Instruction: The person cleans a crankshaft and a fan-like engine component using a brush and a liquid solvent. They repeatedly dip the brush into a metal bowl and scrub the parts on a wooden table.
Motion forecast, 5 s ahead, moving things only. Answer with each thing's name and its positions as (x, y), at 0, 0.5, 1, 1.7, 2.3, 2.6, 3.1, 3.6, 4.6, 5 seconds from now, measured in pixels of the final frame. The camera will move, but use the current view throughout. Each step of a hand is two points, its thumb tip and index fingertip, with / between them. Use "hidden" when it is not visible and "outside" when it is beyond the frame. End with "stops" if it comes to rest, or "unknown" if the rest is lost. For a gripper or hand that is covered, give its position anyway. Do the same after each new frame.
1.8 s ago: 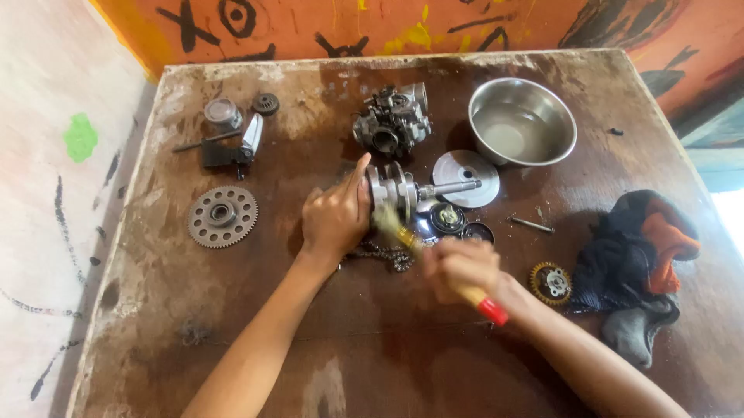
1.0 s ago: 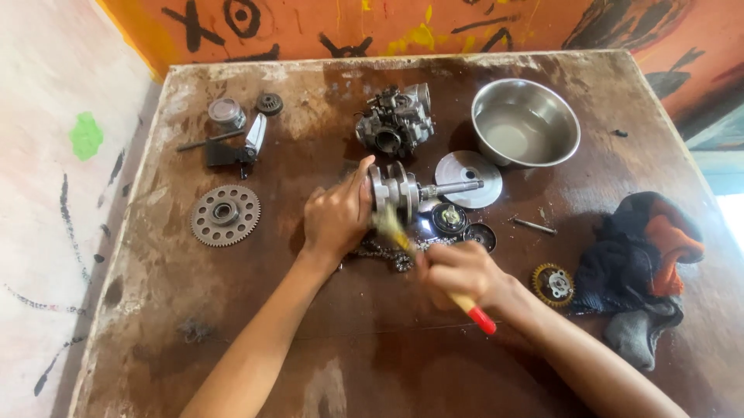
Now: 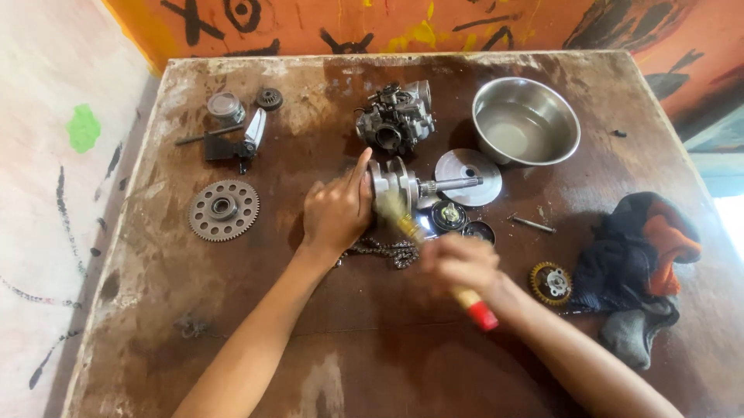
wooden paintbrush with red tip: (434, 255) (444, 243) (452, 233) (462, 226) (465, 232) (487, 216) (476, 205) (455, 225) (596, 119) (583, 122)
steel crankshaft: (400, 189) (400, 188) (402, 187) (402, 193) (400, 199) (400, 212) (399, 196) (399, 200) (399, 193) (397, 191)
left hand: (365, 177)/(368, 147) (368, 177)/(370, 148) (385, 182)/(376, 150) (381, 183)/(374, 159) (396, 214)/(382, 164) (386, 257)/(386, 174) (385, 236)/(395, 175) (401, 250)/(386, 161) (387, 238)/(379, 156) (394, 232)/(377, 155)
right hand: (423, 274)/(443, 277) (437, 244)/(458, 261) (458, 217)/(465, 240) (466, 213)/(473, 229) (453, 214)/(473, 238) (477, 191)/(495, 212) (472, 187)/(489, 203) (440, 206)/(455, 227) (610, 88)/(617, 106) (597, 99)/(607, 108)

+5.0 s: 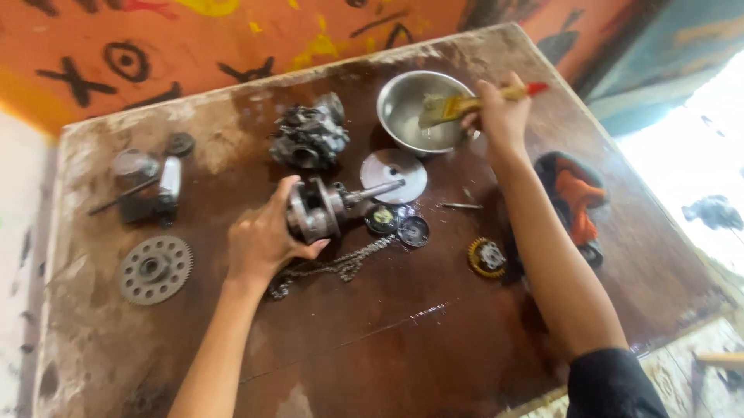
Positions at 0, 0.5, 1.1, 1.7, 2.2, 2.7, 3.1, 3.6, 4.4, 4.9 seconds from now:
wooden paintbrush with red tip: (477, 103) (354, 212) (353, 214) (368, 211) (352, 224) (346, 225) (364, 225) (349, 196) (384, 212) (395, 208)
left hand: (330, 247)/(291, 177) (334, 249)/(295, 180) (335, 242)/(296, 180) (338, 246)/(292, 183) (336, 242)/(294, 183) (336, 243)/(294, 182) (335, 240)/(298, 183) (318, 217)/(278, 168) (317, 213)/(283, 165) (317, 220)/(286, 170)
right hand: (482, 80)/(492, 88) (331, 198)/(351, 208) (342, 209)/(352, 218) (352, 204)/(360, 209) (341, 220)/(351, 231) (329, 219)/(350, 228) (346, 217)/(357, 227) (331, 198)/(344, 189) (364, 203)/(382, 210) (377, 202)/(389, 208)

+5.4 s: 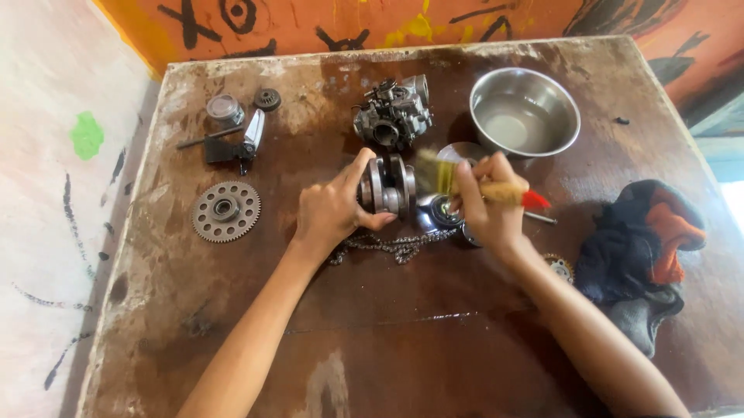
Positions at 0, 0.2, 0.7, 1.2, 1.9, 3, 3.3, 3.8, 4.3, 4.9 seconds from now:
wooden paintbrush with red tip: (479, 188) (486, 175) (478, 178) (487, 176) (489, 185) (496, 173) (489, 174) (490, 177) (491, 169) (473, 185)
left hand: (397, 227)/(368, 149) (394, 233)/(365, 154) (390, 229)/(365, 159) (392, 225)/(364, 158) (394, 221)/(361, 155) (393, 216)/(359, 151) stops
right hand: (462, 166)/(474, 183) (472, 156)/(482, 172) (463, 161)/(475, 174) (473, 157)/(484, 170) (468, 171)/(487, 183) (483, 154)/(493, 171) (476, 155)/(487, 172) (472, 160)/(486, 179) (476, 149)/(491, 166) (452, 173)/(466, 186)

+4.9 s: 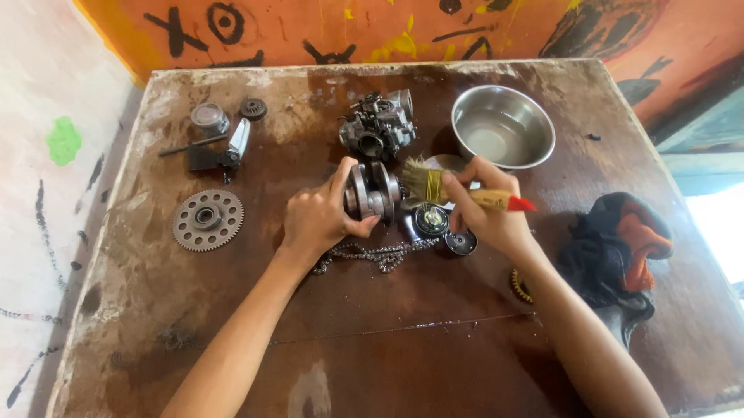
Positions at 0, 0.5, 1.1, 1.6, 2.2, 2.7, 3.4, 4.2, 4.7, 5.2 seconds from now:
wooden paintbrush with red tip: (465, 193) (468, 189) (544, 123) (488, 181) (475, 177) (468, 185) (469, 183) (459, 196) (463, 194) (453, 197)
right hand: (445, 181)/(458, 194) (450, 179)/(463, 191) (538, 110)/(547, 119) (479, 160)/(488, 174) (462, 157)/(475, 173) (452, 169)/(462, 183) (448, 174)/(459, 190) (434, 181)/(445, 196) (444, 181)/(458, 194) (429, 185)/(444, 195)

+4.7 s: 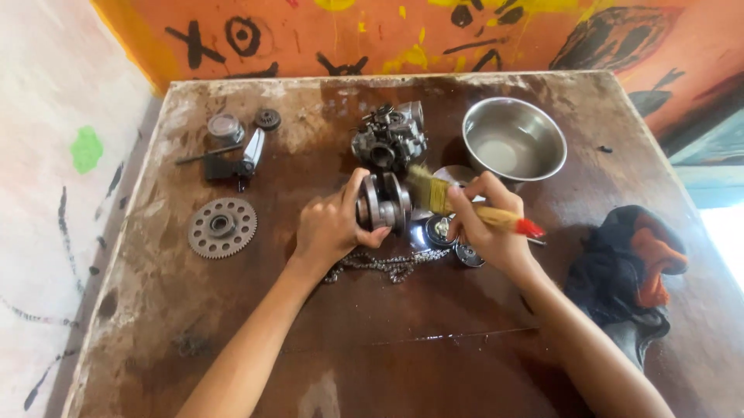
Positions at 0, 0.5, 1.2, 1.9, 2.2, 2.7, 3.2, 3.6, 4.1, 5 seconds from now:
wooden paintbrush with red tip: (470, 207) (460, 209) (467, 206) (474, 210) (474, 207) (469, 214) (471, 209) (471, 209) (479, 204) (546, 135)
right hand: (451, 194)/(464, 206) (437, 198)/(451, 207) (449, 190)/(462, 204) (455, 194)/(466, 205) (459, 191)/(469, 200) (453, 198)/(464, 209) (458, 191)/(469, 200) (457, 195)/(468, 204) (467, 188)/(476, 200) (535, 123)/(548, 128)

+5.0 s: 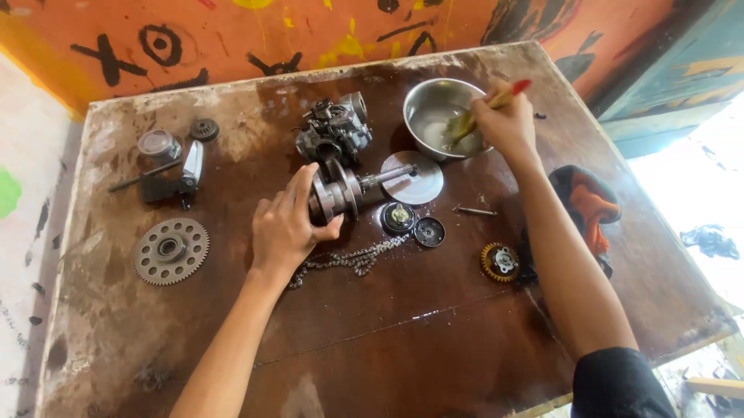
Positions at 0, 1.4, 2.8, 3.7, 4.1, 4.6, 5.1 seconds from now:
wooden paintbrush with red tip: (485, 109) (432, 167) (428, 187) (419, 203) (424, 193) (416, 200) (387, 242)
left hand: (347, 218)/(310, 166) (350, 224)/(310, 166) (328, 237)/(330, 178) (354, 234)/(322, 168) (342, 227)/(321, 172) (311, 183)/(313, 161) (311, 192)/(308, 166)
right hand: (473, 98)/(486, 102) (410, 159)/(425, 170) (410, 171)/(423, 183) (401, 182)/(417, 191) (403, 179)/(419, 187) (402, 182)/(417, 189) (368, 225)/(382, 233)

